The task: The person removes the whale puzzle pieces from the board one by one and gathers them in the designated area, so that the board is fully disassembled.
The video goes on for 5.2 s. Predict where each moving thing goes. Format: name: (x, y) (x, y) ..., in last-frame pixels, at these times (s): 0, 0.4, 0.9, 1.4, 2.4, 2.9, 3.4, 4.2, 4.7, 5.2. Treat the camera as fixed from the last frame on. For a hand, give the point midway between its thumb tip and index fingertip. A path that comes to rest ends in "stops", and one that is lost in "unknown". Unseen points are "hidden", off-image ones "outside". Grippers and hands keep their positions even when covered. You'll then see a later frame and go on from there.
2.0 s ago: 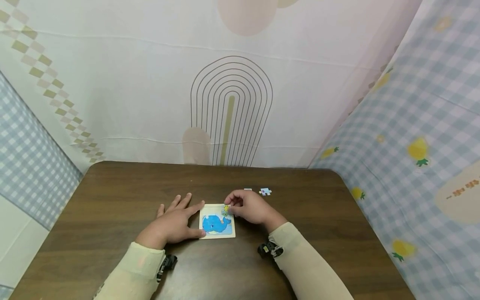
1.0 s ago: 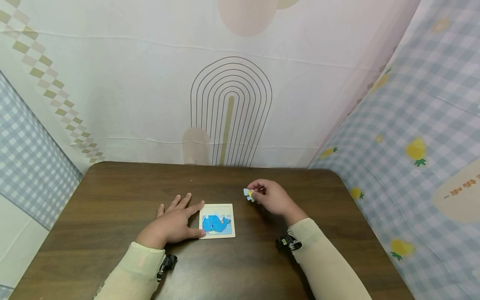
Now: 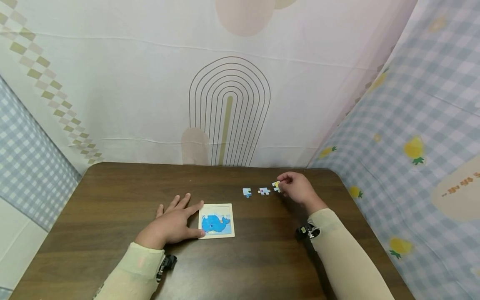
right hand: (280, 182) (284, 184) (285, 186) (284, 186) (285, 186) (282, 182) (251, 183) (216, 210) (209, 217) (209, 218)

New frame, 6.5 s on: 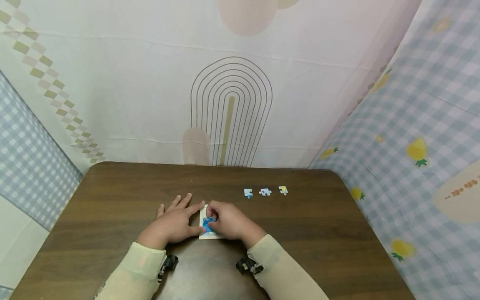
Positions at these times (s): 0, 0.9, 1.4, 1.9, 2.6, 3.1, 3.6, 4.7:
blue whale head puzzle piece: (209, 221) (211, 219) (227, 213) (240, 209) (250, 209) stops
right hand: (211, 220) (215, 215) (230, 209) (243, 205) (253, 206) stops

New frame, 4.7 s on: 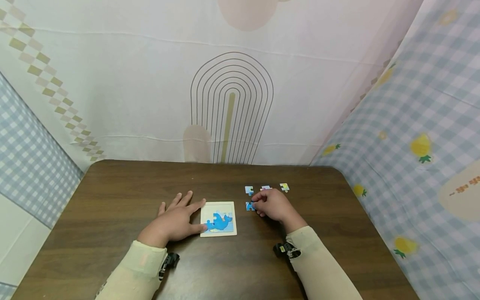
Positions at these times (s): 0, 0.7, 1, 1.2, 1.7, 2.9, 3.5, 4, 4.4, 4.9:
right hand: (254, 204) (251, 200) (244, 200) (238, 205) (225, 212) (221, 215) stops

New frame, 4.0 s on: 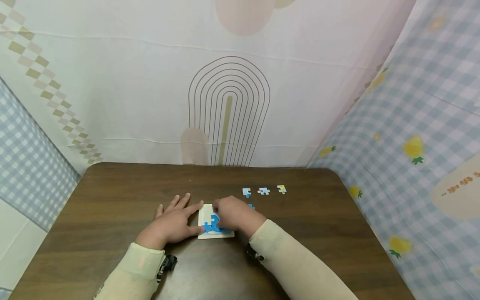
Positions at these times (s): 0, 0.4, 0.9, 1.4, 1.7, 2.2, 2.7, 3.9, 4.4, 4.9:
blue whale body puzzle piece: (215, 219) (215, 219) (214, 220) (214, 219) (223, 214) (242, 207) (257, 204) (269, 206) stops
right hand: (218, 218) (218, 218) (217, 216) (217, 213) (224, 208) (243, 202) (258, 199) (272, 201) stops

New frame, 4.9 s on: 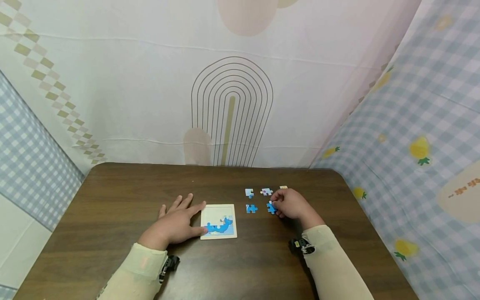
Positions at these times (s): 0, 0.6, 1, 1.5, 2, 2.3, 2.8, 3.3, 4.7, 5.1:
right hand: (274, 203) (274, 203) (269, 201) (250, 207) (235, 219) (231, 221) (228, 221) (229, 221) (228, 224) (230, 218)

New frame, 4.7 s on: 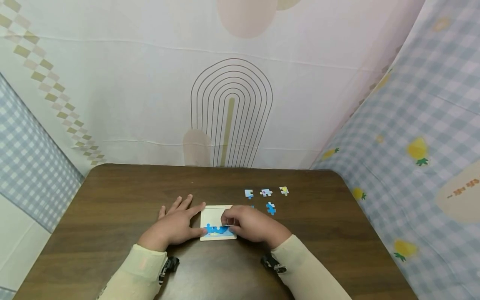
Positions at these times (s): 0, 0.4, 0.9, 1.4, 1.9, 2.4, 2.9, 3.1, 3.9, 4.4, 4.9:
blue and white whale tail puzzle piece: (227, 224) (227, 221) (248, 208) (271, 203) (287, 203) (289, 207) stops
right hand: (228, 225) (229, 219) (250, 206) (274, 198) (289, 200) (292, 204) (292, 205) (292, 205) (256, 208) (224, 221) (211, 228)

